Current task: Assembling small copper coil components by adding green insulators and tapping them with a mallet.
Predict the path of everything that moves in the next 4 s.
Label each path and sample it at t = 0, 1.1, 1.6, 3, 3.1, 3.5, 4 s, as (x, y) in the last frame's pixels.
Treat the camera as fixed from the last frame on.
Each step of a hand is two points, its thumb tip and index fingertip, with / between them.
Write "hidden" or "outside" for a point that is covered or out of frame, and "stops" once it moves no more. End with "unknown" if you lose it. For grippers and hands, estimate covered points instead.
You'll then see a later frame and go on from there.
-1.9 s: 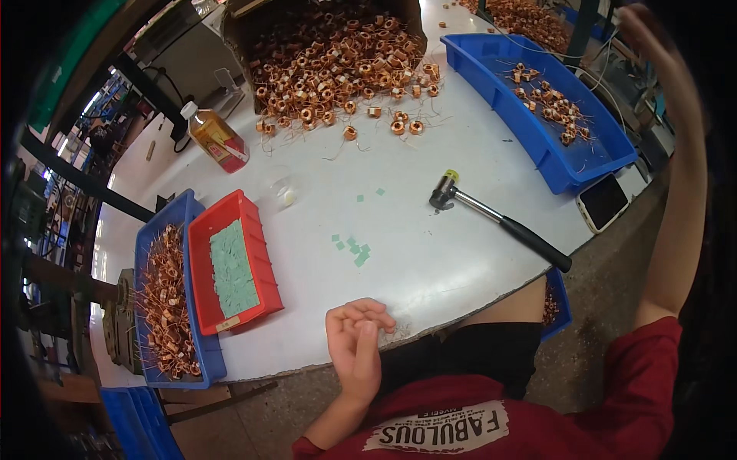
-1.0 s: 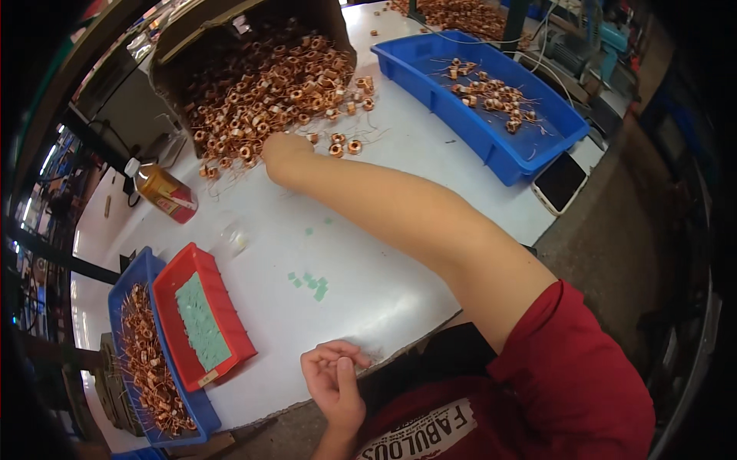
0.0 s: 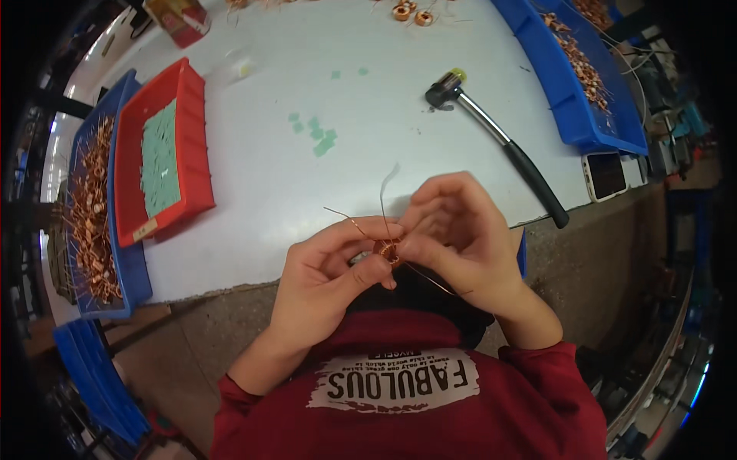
copper wire coil: (387, 252) (398, 305) (369, 265) (392, 290) (395, 292) (387, 281) (353, 239)
left hand: (387, 266)/(393, 227) (379, 314)/(413, 273) (349, 271)/(383, 233) (409, 304)/(378, 213) (406, 302)/(376, 213) (397, 298)/(381, 224) (369, 248)/(377, 193)
right hand: (412, 234)/(417, 197) (386, 224)/(387, 247) (439, 320)/(439, 305) (364, 228)/(374, 266) (364, 250)/(374, 276) (427, 228)/(430, 241) (426, 210)/(407, 208)

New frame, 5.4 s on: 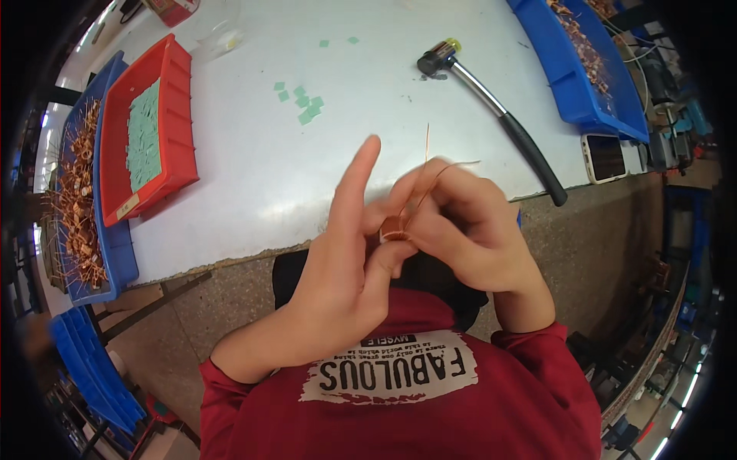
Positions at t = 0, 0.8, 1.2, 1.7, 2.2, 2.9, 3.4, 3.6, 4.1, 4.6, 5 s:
copper wire coil: (394, 230) (325, 267) (341, 237) (337, 248) (373, 251) (379, 251) (378, 243) (377, 237) (358, 263) (348, 229) (352, 223)
small green insulator piece: (352, 40) (352, 40) (358, 84) (367, 164) (378, 268) (373, 262) (368, 263) (366, 263) (362, 263) (351, 228) (358, 221)
mallet with black handle and yellow tip: (499, 110) (499, 110) (499, 110) (499, 110) (499, 110) (499, 110) (499, 110) (499, 110) (497, 111) (523, 196) (504, 226)
left hand: (400, 241)/(396, 182) (342, 274)/(354, 272) (333, 250)/(364, 237) (334, 261)/(363, 247) (365, 270)/(390, 254) (358, 284)/(382, 249) (366, 275)/(378, 241) (367, 268)/(382, 237) (351, 278)/(370, 268) (339, 241)/(356, 242) (348, 234)/(365, 237)
right hand: (417, 219)/(399, 209) (389, 38)/(379, 42) (356, 42)/(364, 50) (417, 137)/(404, 117) (390, 288)/(381, 276) (379, 278)/(369, 263) (380, 275)/(371, 254) (382, 262)/(374, 241) (529, 145)/(535, 121) (521, 266)/(523, 256) (505, 259)/(512, 249)

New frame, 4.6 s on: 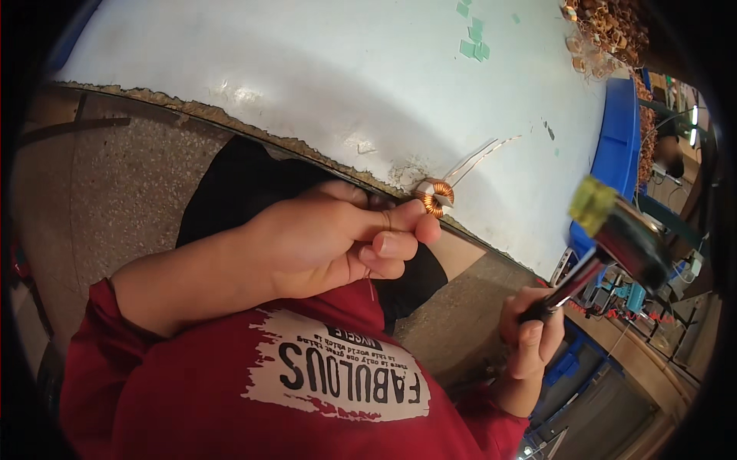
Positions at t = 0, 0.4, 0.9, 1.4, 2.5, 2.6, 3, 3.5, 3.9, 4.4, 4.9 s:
copper wire coil: (435, 197) (443, 194) (443, 194) (447, 195) (449, 196) (447, 196) (443, 186) (447, 184) (452, 188) stops
small green insulator piece: (441, 199) (452, 198) (450, 197) (455, 199) (453, 203) (451, 204) (447, 191) (450, 189) (455, 193) (458, 197) (461, 194)
mallet with black handle and yellow tip: (572, 282) (520, 283) (519, 272) (529, 268) (571, 347) (572, 363) (518, 263) (562, 315) (533, 269) (576, 289) (560, 287)
left hand: (411, 201)/(430, 217) (428, 201)/(442, 218) (430, 204)/(441, 226) (430, 199)/(447, 224) (432, 208)/(448, 233) (434, 208)/(450, 234) (432, 198)/(452, 227) (436, 196)/(456, 225) (439, 199)/(456, 229) (442, 201)/(460, 225) (444, 204)/(462, 223)
right hand: (523, 324)/(519, 315) (496, 306)/(498, 299) (502, 296)/(504, 291) (508, 295)/(506, 295) (523, 338)/(514, 324) (528, 345)/(519, 331) (497, 298)/(494, 280) (532, 317)/(512, 306) (506, 294)/(507, 288) (529, 302)/(521, 295) (519, 306)/(509, 300)

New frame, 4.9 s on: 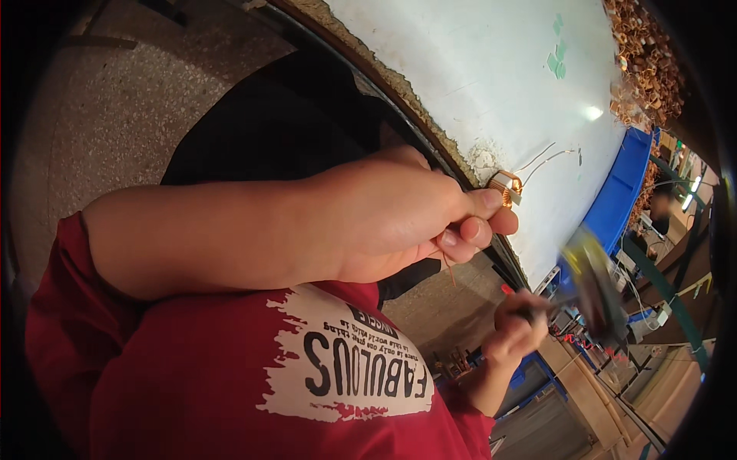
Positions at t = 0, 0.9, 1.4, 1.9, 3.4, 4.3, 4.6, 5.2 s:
copper wire coil: (504, 189) (504, 187) (508, 187) (504, 188) (469, 253) (508, 133) (503, 143) (510, 145)
small green insulator piece: (514, 195) (514, 194) (517, 193) hidden hidden (549, 272) (533, 205) (505, 162)
mallet with black handle and yellow tip: (558, 304) (538, 280) (593, 319) (540, 275) (560, 207) stops
left hand: (490, 200)/(499, 223) (489, 199)/(499, 217) (490, 198)/(500, 215) (491, 198)/(502, 213) (473, 246)/(464, 234) (480, 141)/(516, 131) (475, 153)/(518, 123) (472, 151)/(531, 110)
right hand: (513, 313)/(504, 305) (524, 303)/(517, 297) (540, 306)/(527, 300) (532, 297)/(519, 295) (485, 265)/(504, 260) (543, 277)/(563, 270) (536, 224)/(553, 214) (515, 192)/(526, 173)

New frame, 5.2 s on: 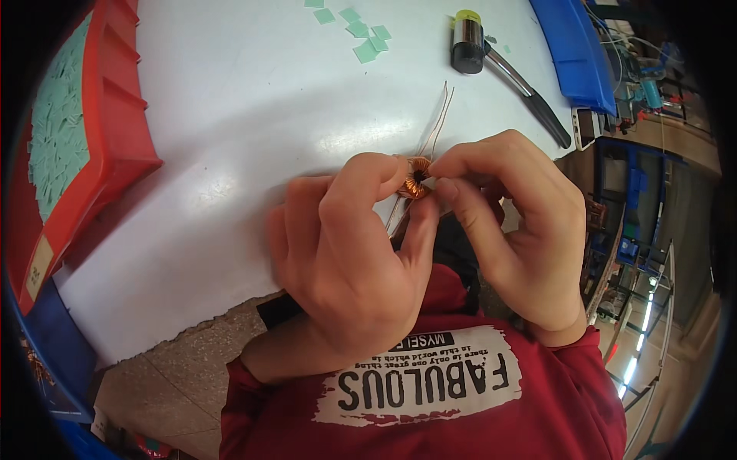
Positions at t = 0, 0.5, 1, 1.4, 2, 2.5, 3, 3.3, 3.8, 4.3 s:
small green insulator piece: (428, 182) (420, 177) (417, 180) (414, 182) (409, 180) (416, 179) (424, 177) (412, 183) (409, 181) (405, 177)
mallet with black handle and yellow tip: (524, 91) (524, 91) (524, 91) (524, 91) (561, 195) (513, 220) (618, 286) (543, 224) (555, 209) (583, 179)
left hand: (402, 196)/(391, 155) (394, 199)/(396, 162) (406, 189)/(404, 161) (397, 199)/(396, 175) (393, 192)/(384, 176) (393, 190)/(389, 163) (396, 186)/(394, 161) (394, 186)/(388, 163) (395, 189)/(385, 159) (392, 181)/(383, 161)
right hand: (460, 188)/(450, 176) (457, 183)/(445, 175) (457, 176)/(439, 170) (529, 148)/(535, 104) (559, 238)/(550, 230) (515, 255)/(517, 247) (551, 283)/(546, 271) (513, 263)/(518, 252) (523, 242)/(531, 226) (554, 208)/(547, 204)

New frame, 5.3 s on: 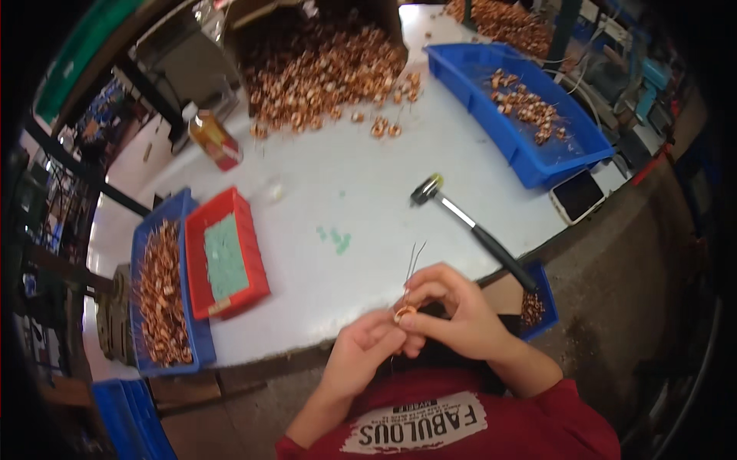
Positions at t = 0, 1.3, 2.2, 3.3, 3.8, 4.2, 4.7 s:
copper wire coil: (405, 314) (428, 271) (669, 76) hidden hidden hidden hidden
copper wire coil: (378, 131) (378, 131) (378, 131) hidden hidden (393, 284) (400, 332)
left hand: (397, 328)/(410, 322) (382, 316)/(402, 304) (289, 287)/(300, 282) (298, 291)/(309, 287) (307, 295)/(312, 284) (371, 302)/(370, 266) (385, 334)/(401, 307)
right hand: (410, 325)/(411, 288) (439, 279)/(435, 244) (673, 81)/(658, 61) (375, 124)/(379, 127) (364, 125)/(366, 113) (383, 307)/(396, 274) (401, 283)/(393, 287)

